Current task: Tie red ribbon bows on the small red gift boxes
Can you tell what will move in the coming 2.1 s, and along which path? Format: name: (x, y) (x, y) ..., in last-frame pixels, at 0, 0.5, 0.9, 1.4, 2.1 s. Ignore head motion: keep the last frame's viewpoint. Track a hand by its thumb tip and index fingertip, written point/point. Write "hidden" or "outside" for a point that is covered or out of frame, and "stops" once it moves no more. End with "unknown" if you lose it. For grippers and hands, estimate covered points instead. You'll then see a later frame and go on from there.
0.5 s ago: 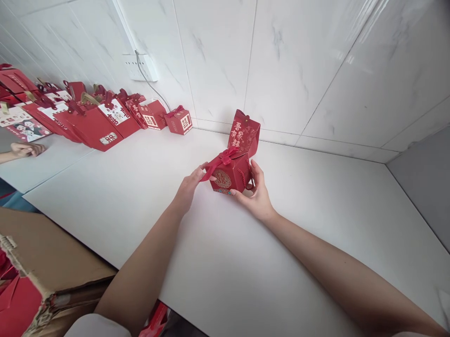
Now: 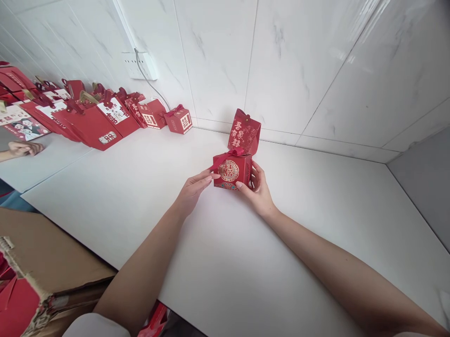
red gift box with gold emblem and cord handles: (232, 170) (230, 172) (234, 168) (212, 169) (215, 160)
left hand: (210, 176)/(218, 175) (212, 175)/(216, 175) (217, 180)/(211, 170) (197, 165)/(207, 166) (199, 167)/(211, 167)
right hand: (238, 183)/(252, 161) (235, 187)/(248, 162) (236, 186)/(252, 160) (249, 176)/(243, 172) (253, 172)/(242, 174)

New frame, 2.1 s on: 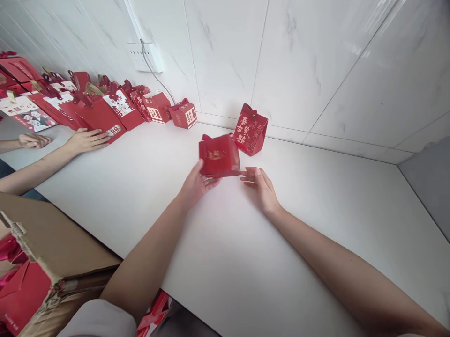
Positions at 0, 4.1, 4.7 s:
left hand: (202, 162)/(215, 162) (185, 132)/(180, 131) (187, 120)/(160, 115)
right hand: (257, 169)/(246, 170) (274, 240)/(253, 248) (248, 192)/(241, 186)

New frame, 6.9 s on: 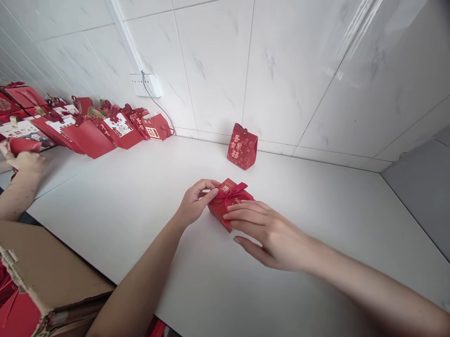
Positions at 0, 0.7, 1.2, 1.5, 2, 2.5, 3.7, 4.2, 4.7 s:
small red gift box with white label and ribbon bow: (229, 203) (227, 207) (227, 206) (226, 207) (223, 213) (224, 215) (231, 224) stops
left hand: (217, 189)/(217, 195) (220, 194)/(216, 197) (218, 196)/(212, 207) (220, 199)/(215, 210) (223, 200)/(208, 211) (229, 212)/(212, 212) (230, 240)/(231, 219) (230, 241)/(234, 221) (211, 240)/(193, 249)
right hand: (238, 239)/(226, 230) (250, 238)/(262, 249) (240, 230)/(245, 244) (236, 229)/(241, 244) (244, 247)/(251, 253) (271, 286)/(268, 292) (257, 232)/(258, 230) (247, 208)/(258, 214) (249, 219)/(255, 227)

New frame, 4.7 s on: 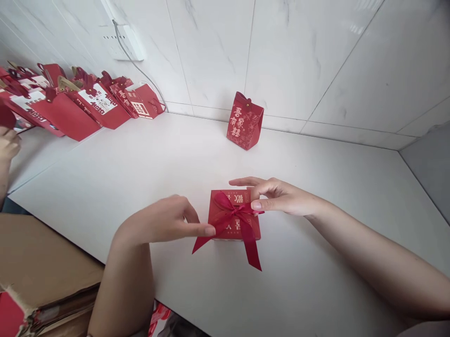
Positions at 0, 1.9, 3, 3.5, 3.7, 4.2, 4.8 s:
small red gift box with white label and ribbon bow: (234, 214) (233, 207) (231, 196) (227, 194) (227, 195) (225, 198) (225, 200)
right hand: (251, 207)/(257, 215) (250, 178)/(248, 193) (253, 173)/(249, 170) (254, 207)/(262, 216) (254, 205)/(258, 214) (263, 201)/(267, 214) (276, 212)/(278, 231)

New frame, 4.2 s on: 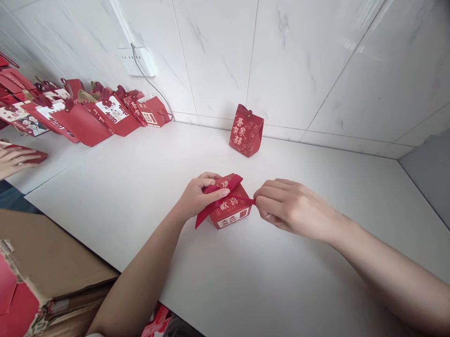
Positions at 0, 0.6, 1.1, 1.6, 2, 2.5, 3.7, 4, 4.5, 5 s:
small red gift box with white label and ribbon bow: (228, 201) (228, 203) (234, 216) (244, 213) (246, 213) (241, 210) (239, 216) stops
left hand: (230, 191)/(223, 198) (231, 195)/(224, 199) (224, 192)/(224, 189) (226, 215)/(217, 220) (227, 212)/(214, 219) (225, 204)/(212, 217) (216, 185)/(217, 184) (240, 204)/(242, 197) (242, 210)/(239, 209) (238, 211)/(240, 208)
right hand: (264, 204)/(268, 216) (276, 215)/(278, 234) (275, 201)/(265, 200) (261, 202)/(263, 204) (263, 204)/(269, 209) (259, 197)/(264, 209) (256, 193)/(268, 205) (254, 192)/(263, 206) (252, 200)/(263, 208) (253, 200)/(261, 208)

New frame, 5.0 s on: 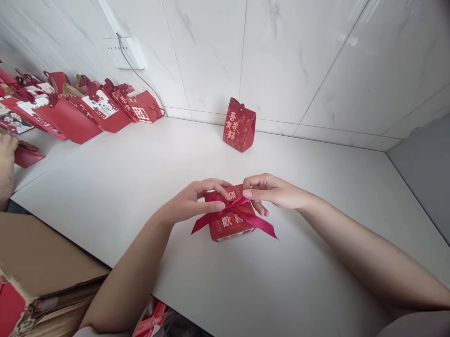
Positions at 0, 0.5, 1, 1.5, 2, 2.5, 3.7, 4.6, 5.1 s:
small red gift box with white label and ribbon bow: (230, 213) (229, 212) (229, 211) (228, 210) (234, 201) (235, 202) (237, 207) (238, 208) (234, 209)
left hand: (228, 206)/(231, 203) (222, 200)/(210, 209) (224, 213)/(218, 211) (220, 201)/(213, 212) (211, 185)/(205, 198) (218, 202)/(203, 211) (238, 199)/(236, 199) (236, 202)/(236, 202) (219, 196)/(222, 196)
right hand: (243, 195)/(251, 203) (243, 198)/(254, 205) (244, 201)/(256, 209) (246, 202)/(260, 207) (256, 190)/(266, 199) (255, 190)/(265, 200) (250, 189)/(261, 198) (250, 190)/(261, 196) (260, 203)/(270, 223)

